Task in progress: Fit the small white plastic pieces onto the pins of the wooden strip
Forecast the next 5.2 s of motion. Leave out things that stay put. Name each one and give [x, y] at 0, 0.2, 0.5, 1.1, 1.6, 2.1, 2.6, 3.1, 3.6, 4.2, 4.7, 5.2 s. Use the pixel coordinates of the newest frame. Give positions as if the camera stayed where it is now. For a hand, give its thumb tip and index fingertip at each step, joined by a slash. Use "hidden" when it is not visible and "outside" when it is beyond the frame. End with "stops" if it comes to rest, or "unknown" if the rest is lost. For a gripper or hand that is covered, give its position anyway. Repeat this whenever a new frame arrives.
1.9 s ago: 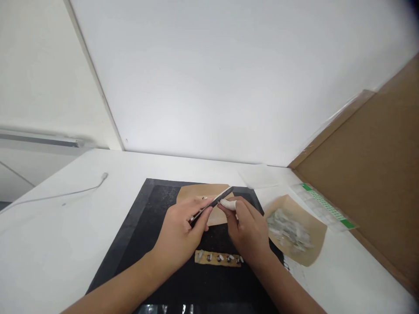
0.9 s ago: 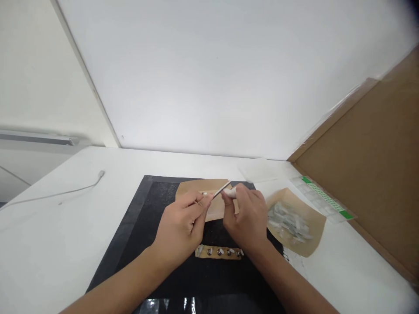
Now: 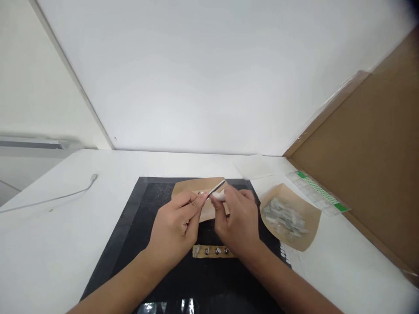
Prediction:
black and white nail file: [213, 191] [213, 191] [213, 192] [210, 193] [205, 195] [178, 178] hidden hidden hidden hidden hidden hidden
small translucent plastic nail tip: [211, 196] [213, 195] [209, 199] [217, 197] hidden hidden hidden [218, 209] [218, 209] [217, 214] stops
left hand: [202, 203]/[217, 197] [202, 204]/[216, 197] [201, 204]/[216, 196] [201, 203]/[213, 190] [200, 199]/[208, 190] [170, 188]/[173, 184] [191, 192]/[195, 192] [210, 210]/[217, 212] [213, 211]/[218, 215] [215, 212]/[215, 219] [203, 207]/[206, 213] [211, 211]/[219, 213]
right hand: [218, 193]/[224, 210] [218, 193]/[223, 209] [216, 195]/[222, 209] [218, 199]/[220, 206] [221, 200]/[222, 204] [228, 197]/[227, 204] [220, 204]/[225, 210] [224, 206]/[232, 214] [224, 209]/[231, 217] [223, 215]/[232, 228] [220, 214]/[228, 222] [222, 214]/[230, 224]

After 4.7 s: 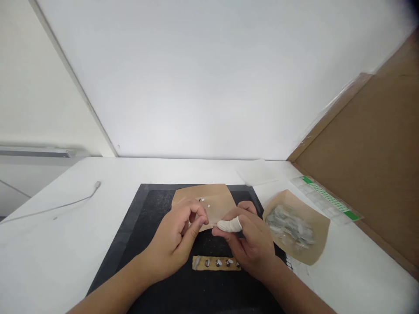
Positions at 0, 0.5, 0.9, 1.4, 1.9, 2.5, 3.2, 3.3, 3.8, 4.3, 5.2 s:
small translucent plastic nail tip: [213, 224] [215, 222] [218, 226] [217, 228] [217, 228] [215, 229] [213, 240] [211, 246] [209, 262] stops
left hand: [201, 216]/[205, 222] [209, 221]/[217, 223] [212, 227]/[217, 224] [214, 228]/[215, 226] [213, 230]/[213, 225] [216, 231]/[214, 230] [202, 220]/[208, 218] [200, 217]/[206, 214] [199, 217]/[204, 214] [202, 221]/[207, 222] [196, 232]/[207, 232]
right hand: [218, 223]/[227, 233] [221, 223]/[228, 234] [222, 229]/[227, 240] [223, 229]/[228, 242] [217, 228]/[229, 240] [212, 238]/[221, 222] [208, 244]/[221, 240] [205, 253]/[221, 247] [201, 278]/[221, 261] [202, 268]/[220, 261] [201, 274]/[223, 261]

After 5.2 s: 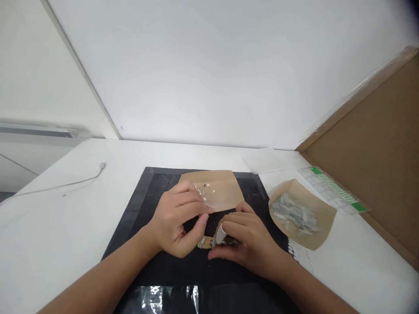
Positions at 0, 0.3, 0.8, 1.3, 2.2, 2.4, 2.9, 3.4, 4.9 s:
left hand: [205, 215]/[216, 216] [207, 226]/[213, 228] [207, 221]/[208, 227] [206, 216]/[200, 227] [205, 214]/[199, 226] [206, 214]/[198, 226] [206, 214]/[196, 226] [205, 214]/[197, 228] [220, 258]/[210, 239]
right hand: [208, 253]/[229, 242] [207, 250]/[227, 241] [208, 260]/[223, 240] [214, 256]/[218, 252] [214, 253]/[222, 259] [214, 252]/[222, 260] [219, 247]/[220, 249] [225, 253]/[231, 242] [225, 240]/[226, 233]

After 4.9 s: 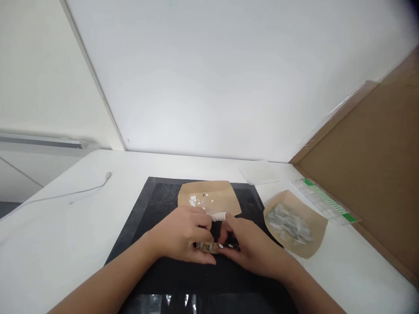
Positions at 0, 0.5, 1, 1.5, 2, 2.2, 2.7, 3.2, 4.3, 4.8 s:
small white plastic nail tip: [221, 246] [221, 246] [222, 247] [221, 247] [224, 233] [226, 231] [221, 231] [224, 233] [228, 227] [228, 229]
left hand: [217, 264]/[208, 246] [216, 261]/[208, 246] [216, 268]/[211, 240] [217, 273]/[208, 242] [219, 284]/[208, 244] [220, 280]/[210, 243] [218, 238]/[221, 232] [220, 233]/[225, 233] [217, 225]/[223, 229] [217, 225]/[222, 231]
right hand: [222, 249]/[224, 241] [223, 249]/[224, 241] [223, 251]/[224, 242] [223, 248]/[222, 243] [226, 234]/[228, 229] [224, 232]/[229, 225] [222, 234]/[229, 225] [226, 235]/[228, 225] [227, 235]/[226, 222] [223, 233]/[227, 243]

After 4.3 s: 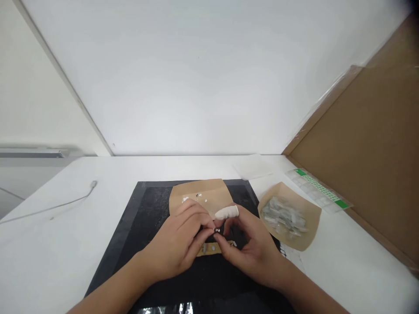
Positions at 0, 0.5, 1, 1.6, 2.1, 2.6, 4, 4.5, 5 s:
small white plastic nail tip: [217, 230] [217, 232] [218, 230] [215, 225] [215, 226] [215, 227] [213, 235] [211, 237] [208, 236]
left hand: [207, 228]/[214, 232] [207, 228]/[212, 234] [210, 231]/[218, 230] [208, 227]/[215, 227] [208, 228]/[215, 227] [208, 229]/[215, 229] [211, 238]/[210, 237] [210, 236]/[208, 238] [210, 238]/[205, 238]
right hand: [219, 237]/[217, 223] [215, 236]/[219, 246] [222, 232]/[229, 248] [218, 231]/[230, 248] [218, 229]/[229, 246] [217, 232]/[228, 248] [215, 237]/[233, 252] [214, 239]/[232, 253] [212, 236]/[226, 252]

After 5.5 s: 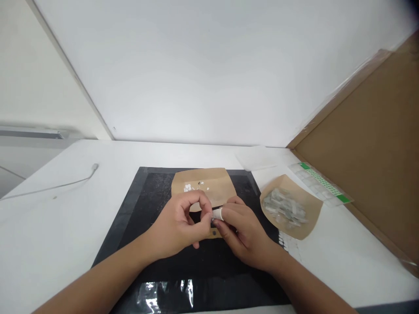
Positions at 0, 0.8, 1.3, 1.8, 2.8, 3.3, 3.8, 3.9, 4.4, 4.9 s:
small white plastic nail tip: [213, 221] [212, 220] [212, 214] [210, 211] [216, 217] [219, 219] [220, 232] stops
left hand: [214, 218]/[208, 218] [215, 218]/[206, 218] [211, 217]/[206, 217] [207, 214]/[204, 214] [196, 195]/[202, 193] [203, 221]/[213, 214] [218, 231]/[225, 229] [218, 233]/[226, 232] [220, 232]/[224, 235] [213, 235]/[217, 237]
right hand: [216, 221]/[226, 235] [218, 219]/[225, 234] [219, 215]/[217, 230] [222, 214]/[220, 229] [216, 218]/[218, 227] [217, 221]/[216, 224] [217, 239]/[219, 238] [219, 242]/[220, 239] [219, 245]/[223, 230] [225, 239]/[225, 222]

